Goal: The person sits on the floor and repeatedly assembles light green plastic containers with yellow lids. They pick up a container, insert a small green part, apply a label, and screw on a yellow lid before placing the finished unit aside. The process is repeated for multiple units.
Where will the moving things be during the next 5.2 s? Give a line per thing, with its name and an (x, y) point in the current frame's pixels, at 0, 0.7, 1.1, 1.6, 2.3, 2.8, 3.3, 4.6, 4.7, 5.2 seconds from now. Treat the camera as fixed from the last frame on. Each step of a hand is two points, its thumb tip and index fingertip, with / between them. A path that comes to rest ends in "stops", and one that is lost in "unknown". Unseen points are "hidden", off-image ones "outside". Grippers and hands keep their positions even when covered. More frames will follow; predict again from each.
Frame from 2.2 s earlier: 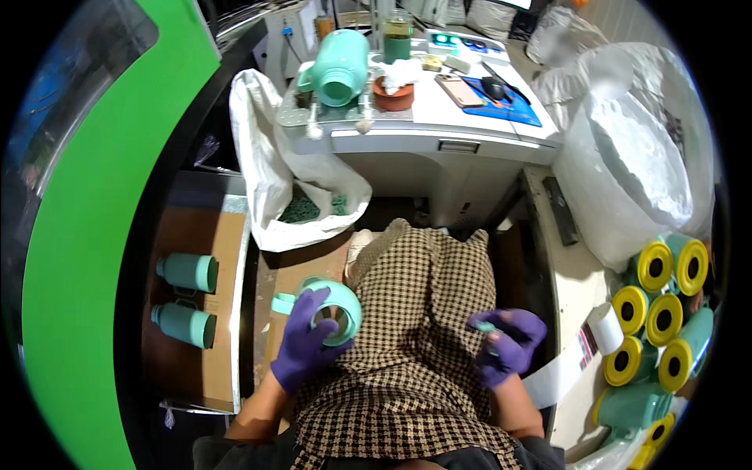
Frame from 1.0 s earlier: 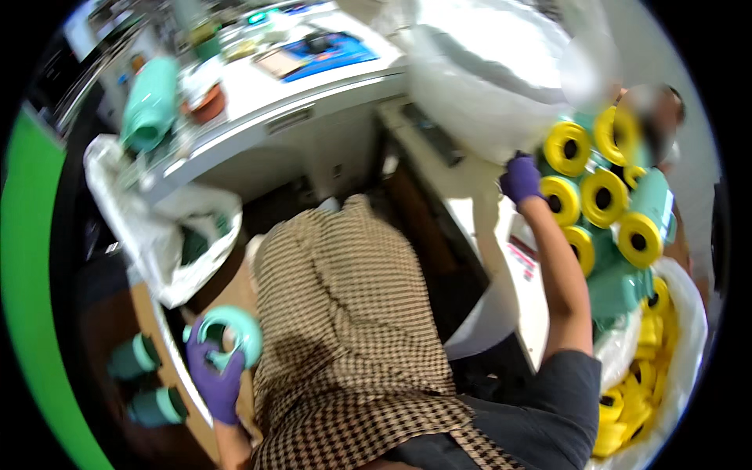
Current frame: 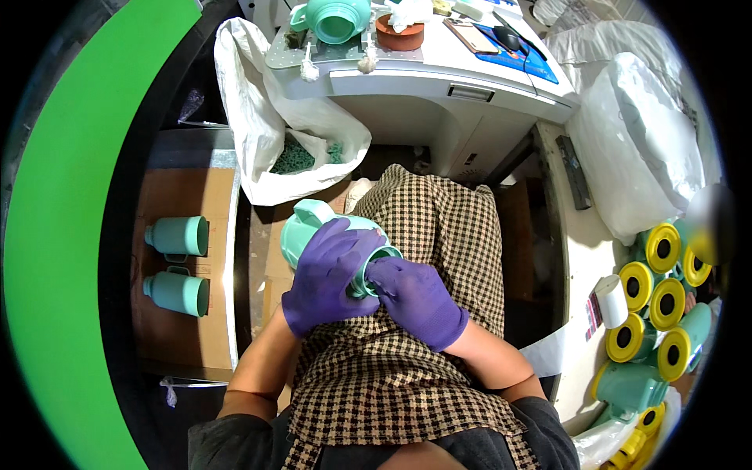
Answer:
light green container with handle: (329, 243) (408, 228) (428, 254) (426, 255) (428, 261) (250, 218) (278, 42) (319, 6) stops
light green container with handle: (337, 16) (337, 16) (337, 16) (337, 16) (337, 16) (337, 16) (454, 189) (468, 338) (456, 314) (401, 254)
white roll of labels: (610, 301) (626, 298) (612, 297) stops
small red and white label: hidden hidden (586, 329) (538, 270) (452, 226) hidden hidden hidden hidden hidden
left hand: (377, 288)/(382, 237) (373, 321)/(398, 318) (400, 337)/(405, 335) (392, 324)/(419, 335) (405, 340)/(428, 348) (225, 293)/(200, 274) (283, 122)/(233, 97) (434, 293)/(480, 234) (439, 284)/(476, 227) (330, 213)/(332, 187)
right hand: (379, 289)/(368, 277) (559, 332)/(571, 322) (582, 334)/(587, 334) (554, 277)/(553, 273) (469, 220)/(499, 196) (360, 71)/(344, 47) (489, 272)/(508, 249) (482, 334)/(500, 296) (521, 319)/(535, 291) (621, 456)/(629, 453)

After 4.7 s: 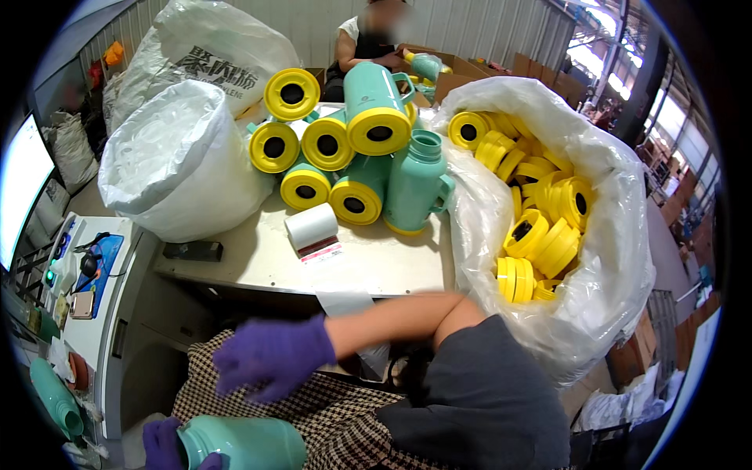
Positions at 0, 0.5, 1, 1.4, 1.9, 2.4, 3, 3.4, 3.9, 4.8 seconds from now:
light green container with handle: (241, 446) (238, 433) (229, 425) (213, 447) (201, 463) (214, 453) (222, 432) (314, 88) hidden hidden
yellow lid with black center: hidden hidden hidden (207, 260) (195, 402) (237, 393) (245, 376) (361, 132) hidden hidden
left hand: (212, 456)/(175, 421) outside/(181, 463) outside/(197, 467) outside outside outside outside (208, 467)/(194, 451) outside unknown
right hand: (256, 393)/(230, 380) (514, 164)/(513, 152) (493, 122)/(484, 104) (231, 281)/(217, 231) (229, 419)/(192, 388) (230, 376)/(192, 356) (250, 369)/(227, 382) (364, 148)/(359, 132) (299, 147)/(308, 122) (244, 392)/(221, 391)

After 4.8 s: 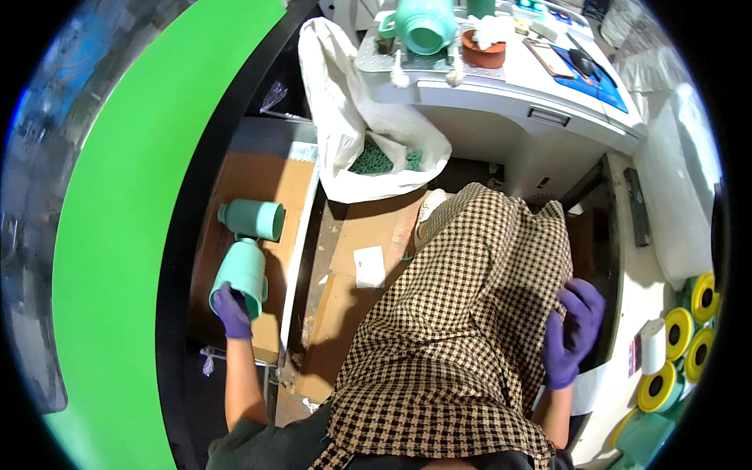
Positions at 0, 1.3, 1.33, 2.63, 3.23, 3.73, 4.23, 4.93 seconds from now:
light green container with handle: (240, 277) (426, 246) (429, 245) (398, 268) (398, 274) (440, 269) (425, 270) (417, 257)
left hand: (233, 280)/(232, 279) (475, 315)/(489, 273) (477, 312)/(492, 269) (412, 293)/(388, 248) (392, 305)/(378, 293) (436, 302)/(425, 283) (428, 297)/(417, 281) (431, 286)/(408, 235)
right hand: (556, 317)/(562, 295) (450, 318)/(457, 292) (450, 318)/(458, 292) (567, 385)/(562, 363) (519, 238)/(527, 200) unknown

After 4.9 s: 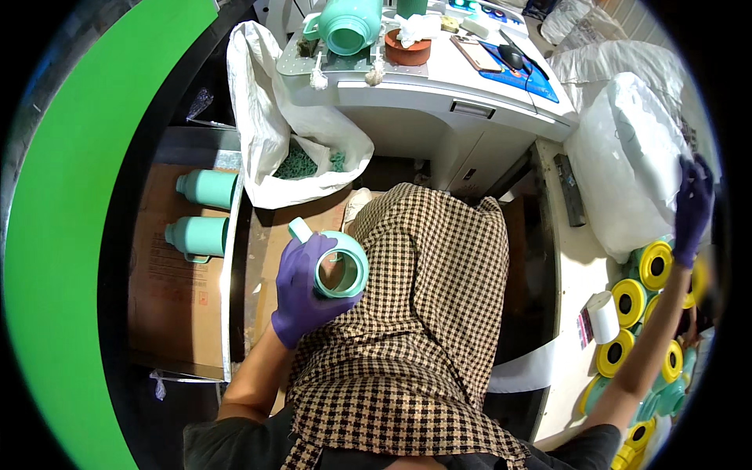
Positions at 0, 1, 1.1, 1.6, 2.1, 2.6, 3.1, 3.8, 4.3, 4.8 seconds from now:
light green container with handle: (350, 21) (350, 21) (350, 21) (350, 21) (350, 21) (350, 21) (350, 21) (350, 21) (348, 18) (481, 214)
light green container with handle: (337, 263) (336, 247) (336, 247) (390, 244) (427, 260) (428, 260) (426, 264) (429, 266) (258, 199) (323, 25)
small red and white label: hidden hidden hidden hidden hidden (570, 321) (563, 321) (457, 237) hidden hidden
left hand: (358, 289)/(327, 242) (382, 298)/(389, 252) (384, 302)/(391, 253) (381, 303)/(396, 289) (383, 335)/(401, 338) (391, 336)/(397, 337) (385, 338)/(402, 346) (391, 346)/(409, 357) (240, 279)/(205, 257) (330, 93)/(303, 62)
right hand: (686, 179)/(687, 162) (384, 300)/(374, 285) (385, 299)/(371, 283) (431, 334)/(433, 316) (576, 325)/(583, 320) (568, 328)/(574, 328) (566, 328)/(573, 326) (478, 219)/(516, 193) (362, 66)/(350, 54) (526, 282)/(545, 260)

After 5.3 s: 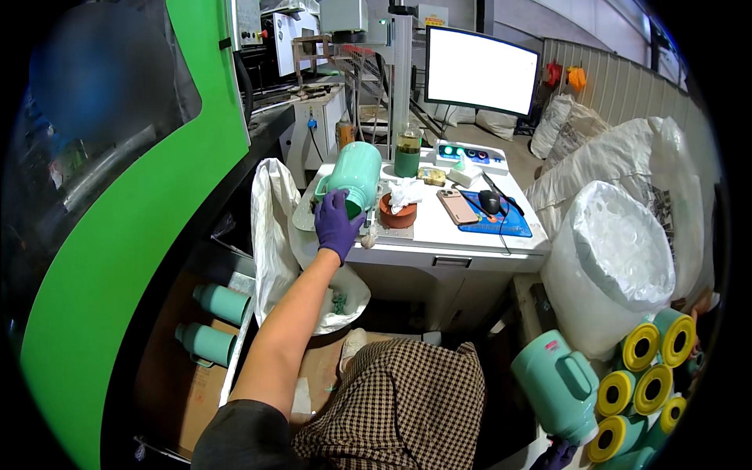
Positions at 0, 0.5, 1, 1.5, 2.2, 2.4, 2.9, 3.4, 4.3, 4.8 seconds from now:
light green container with handle: (557, 385) (548, 370) (542, 379) (533, 379) (549, 371) (538, 376) (421, 404) (384, 368) (444, 398) (430, 407)
small red and white label: (551, 347) (524, 341) (524, 349) (525, 358) (526, 336) hidden hidden hidden hidden hidden
left hand: (361, 215)/(346, 192) (328, 344)/(323, 349) (336, 369)/(331, 370) (349, 271)/(346, 270) (328, 254)/(329, 252) (318, 354)/(320, 340) (407, 402)/(432, 362) (361, 304)/(365, 301) (390, 360)/(401, 348) (377, 363)/(394, 347)
right hand: (560, 441)/(562, 434) (531, 439)/(545, 421) (531, 430)/(546, 419) (521, 439)/(534, 423) (536, 424)/(546, 418) (527, 417)/(540, 406) (556, 428)/(563, 407) unknown

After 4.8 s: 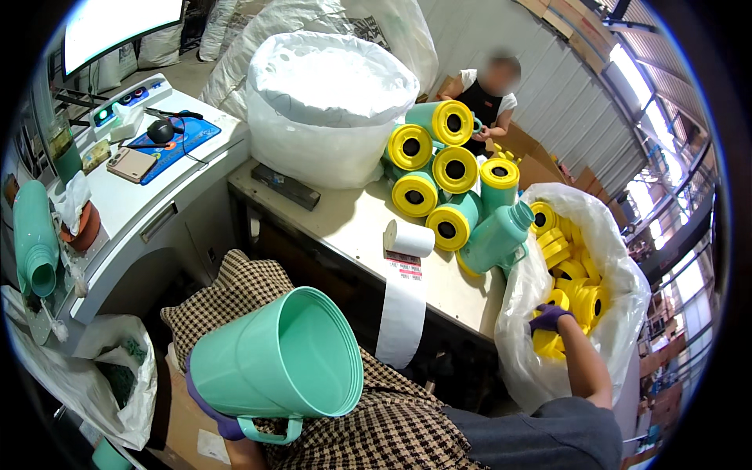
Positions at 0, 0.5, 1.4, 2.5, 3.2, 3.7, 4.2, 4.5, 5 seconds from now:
light green container with handle: (276, 358) (255, 370) (192, 357) (244, 369) hidden hidden hidden hidden hidden
light green container with handle: outside outside outside outside outside outside outside outside (207, 391)
yellow lid with black center: (548, 341) (478, 261) (401, 231) (305, 300) hidden hidden hidden hidden hidden
yellow lid with black center: hidden (480, 280) (440, 275) stops
left hand: (201, 382)/(193, 351) (200, 381)/(191, 360) (177, 407)/(159, 395) (182, 444)/(144, 419) (215, 392)/(209, 378) outside outside outside (201, 445)/(186, 440)
right hand: (531, 324)/(540, 303) (502, 265)/(492, 255) (426, 222)/(401, 199) (323, 336)/(288, 271) (506, 154)/(493, 146) (366, 247)/(351, 235) (324, 299)/(309, 294) (287, 360)/(265, 340) (252, 402)/(217, 330)

